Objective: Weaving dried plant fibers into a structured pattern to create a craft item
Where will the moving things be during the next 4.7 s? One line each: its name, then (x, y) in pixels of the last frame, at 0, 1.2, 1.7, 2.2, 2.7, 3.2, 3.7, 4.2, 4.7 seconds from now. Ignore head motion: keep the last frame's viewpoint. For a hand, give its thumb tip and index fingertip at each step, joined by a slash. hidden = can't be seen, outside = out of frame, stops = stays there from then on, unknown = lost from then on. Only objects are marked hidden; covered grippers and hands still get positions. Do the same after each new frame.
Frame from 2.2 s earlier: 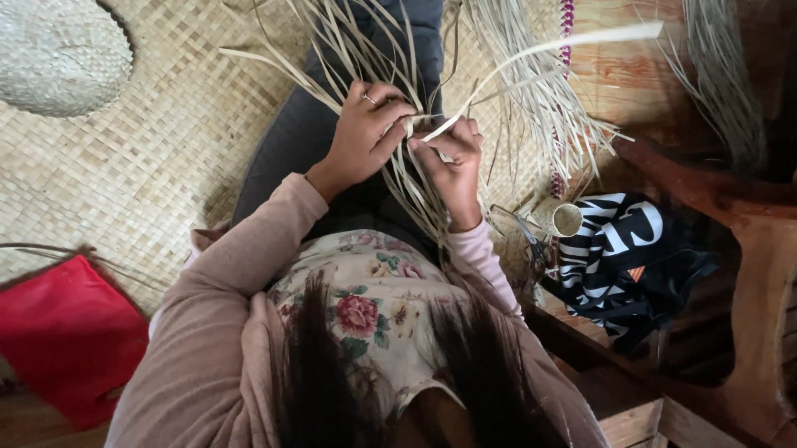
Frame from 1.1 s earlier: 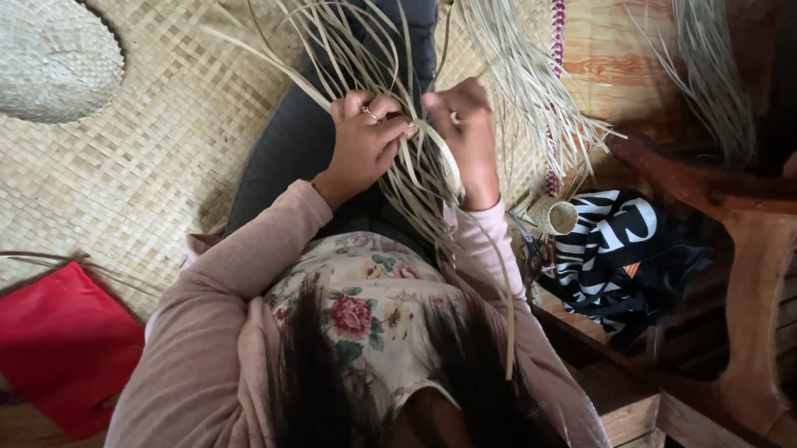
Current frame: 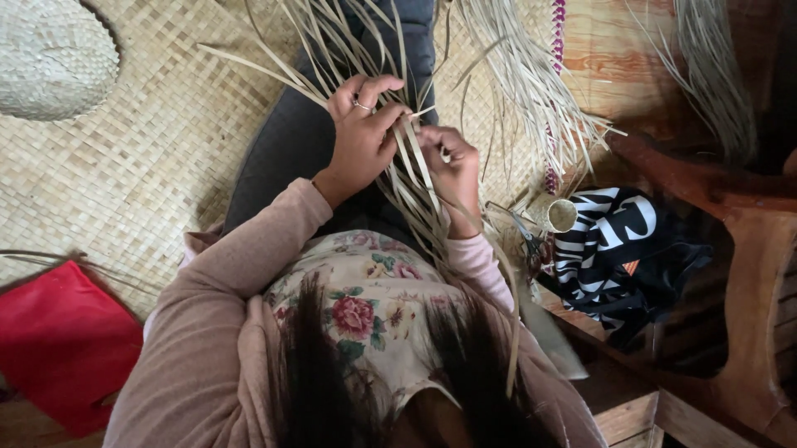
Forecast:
left hand: (406, 121)/(403, 115) (413, 133)/(412, 122) (422, 117)/(411, 122) (398, 64)/(407, 81) (414, 86)/(413, 96) (410, 79)/(406, 89) (417, 88)/(415, 93) (418, 88)/(412, 84) (382, 128)/(371, 126)
right hand: (420, 140)/(418, 134) (413, 184)/(416, 164) (452, 196)/(413, 203) (507, 162)/(500, 145) (467, 142)/(479, 114) (434, 203)/(437, 219) (421, 138)/(427, 131) (409, 168)/(428, 127) (425, 143)/(420, 132)

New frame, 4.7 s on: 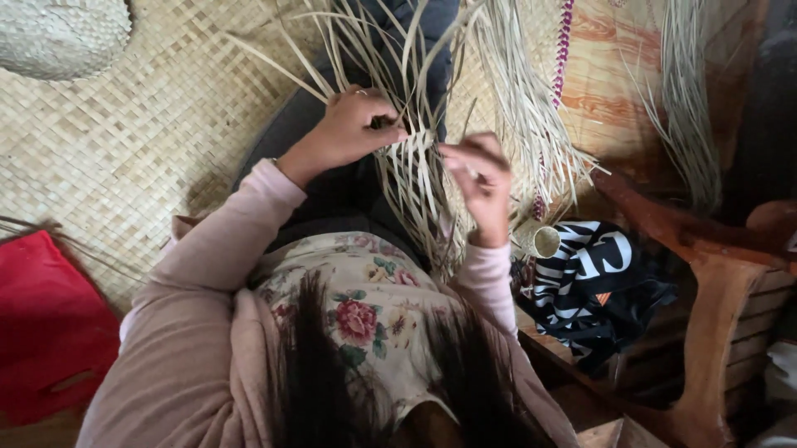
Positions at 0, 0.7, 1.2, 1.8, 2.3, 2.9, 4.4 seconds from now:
partly woven bunch of dried fiber strips: (411, 139) (386, 135) (389, 133) (384, 126) (392, 126) (388, 128) (404, 137)
left hand: (403, 136)/(391, 132) (385, 114)/(370, 120) (389, 124)/(369, 133) (380, 109)/(389, 110) (381, 131)/(385, 127) (378, 124)/(381, 116) (396, 140)/(391, 116)
right hand: (443, 156)/(441, 145) (406, 138)/(388, 120) (401, 143)/(392, 124) (403, 140)/(396, 118) (398, 102)/(388, 81) (398, 137)/(396, 116) (415, 117)/(401, 108)

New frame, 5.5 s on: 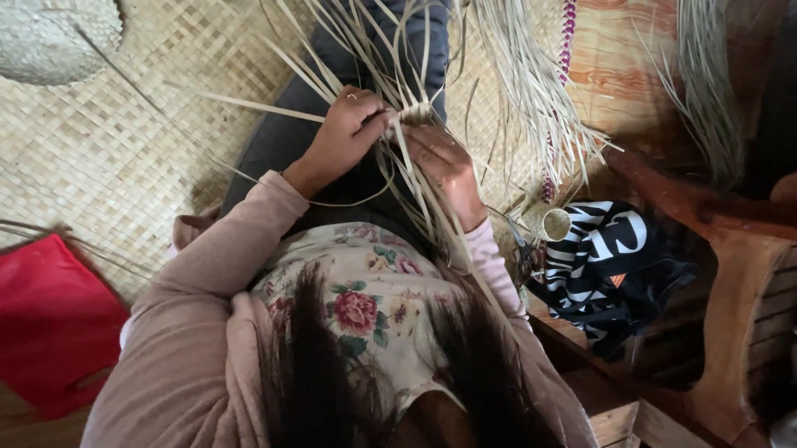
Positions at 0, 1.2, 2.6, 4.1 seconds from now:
partly woven bunch of dried fiber strips: (403, 117) (405, 115) (410, 121) (395, 131)
left hand: (386, 115)/(385, 119) (408, 108)/(390, 125) (404, 133)/(388, 120) (381, 140)/(391, 106)
right hand: (403, 151)/(398, 139) (409, 161)/(421, 159) (384, 170)/(438, 114) (374, 186)/(434, 123)

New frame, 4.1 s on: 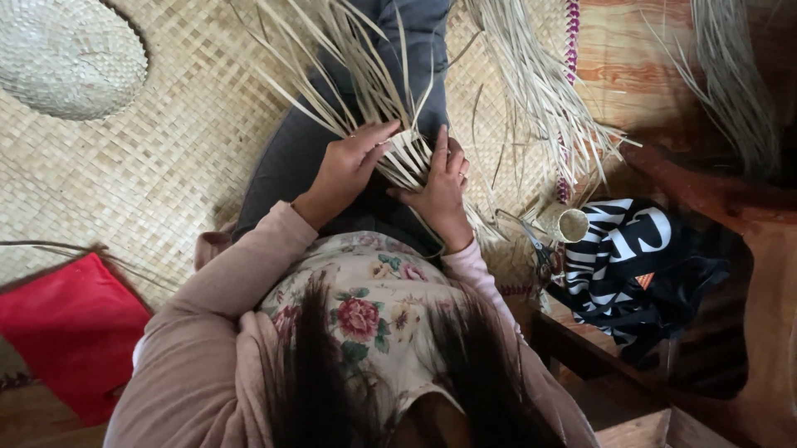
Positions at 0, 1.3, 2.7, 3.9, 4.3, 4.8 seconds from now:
partly woven bunch of dried fiber strips: (403, 141) (388, 136) (388, 139) (381, 96) (374, 96) (379, 80)
left hand: (389, 150)/(396, 117) (367, 127)/(365, 118) (372, 141)/(372, 138) outside outside (378, 89)/(371, 93)
right hand: (388, 195)/(443, 129) (385, 188)/(425, 148) (403, 196)/(424, 180) (445, 193)/(425, 157) (428, 213)/(412, 180) (435, 219)/(428, 184)

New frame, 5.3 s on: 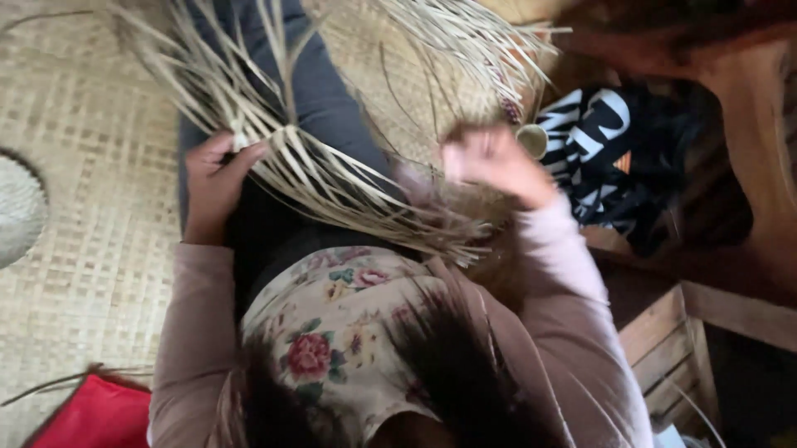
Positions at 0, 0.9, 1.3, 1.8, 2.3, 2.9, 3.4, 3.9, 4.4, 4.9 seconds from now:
single dried fiber strip: hidden (439, 102) (381, 157) (404, 159) (365, 111) (354, 145) (358, 135) (350, 151) (335, 127) (290, 158)
left hand: (266, 149)/(261, 152) (271, 150)/(232, 134) (348, 165)/(360, 150) (334, 190)/(335, 197) (318, 165)/(322, 163) (269, 248)/(280, 243) (253, 241)/(264, 231) (236, 243)/(249, 238) (210, 225)/(219, 210) (262, 204)/(270, 203)
right hand: (427, 174)/(431, 163) (435, 126)/(440, 124) (392, 160)/(389, 161) (477, 127)/(467, 132) (352, 165)/(317, 160) (434, 61)/(410, 65) (442, 60)/(419, 47) (467, 44)/(441, 47) (478, 29)/(447, 21) (278, 224)/(274, 234)

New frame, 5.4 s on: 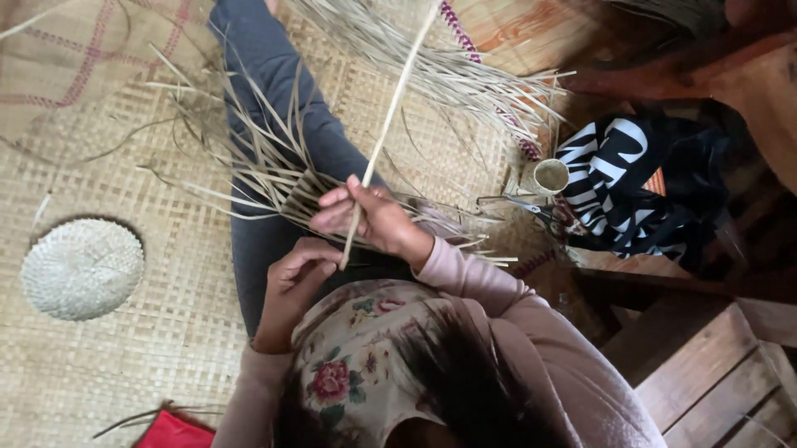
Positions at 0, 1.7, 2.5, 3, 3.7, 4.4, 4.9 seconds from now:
partly woven bunch of dried fiber strips: (300, 194) (285, 195) (299, 203) (326, 177) (346, 171) (341, 169) (340, 180)
left hand: (338, 267)/(343, 252) (245, 236)/(242, 220) (276, 218)/(271, 216) (298, 184)/(291, 182) (323, 174)/(319, 180) (325, 179)/(323, 179) (316, 180)/(317, 175)
right hand: (358, 175)/(327, 198) (350, 139)/(344, 111) (286, 199)/(294, 193) (328, 166)/(330, 164) (345, 160)/(353, 157) (319, 154)/(322, 157) (338, 200)/(331, 168)

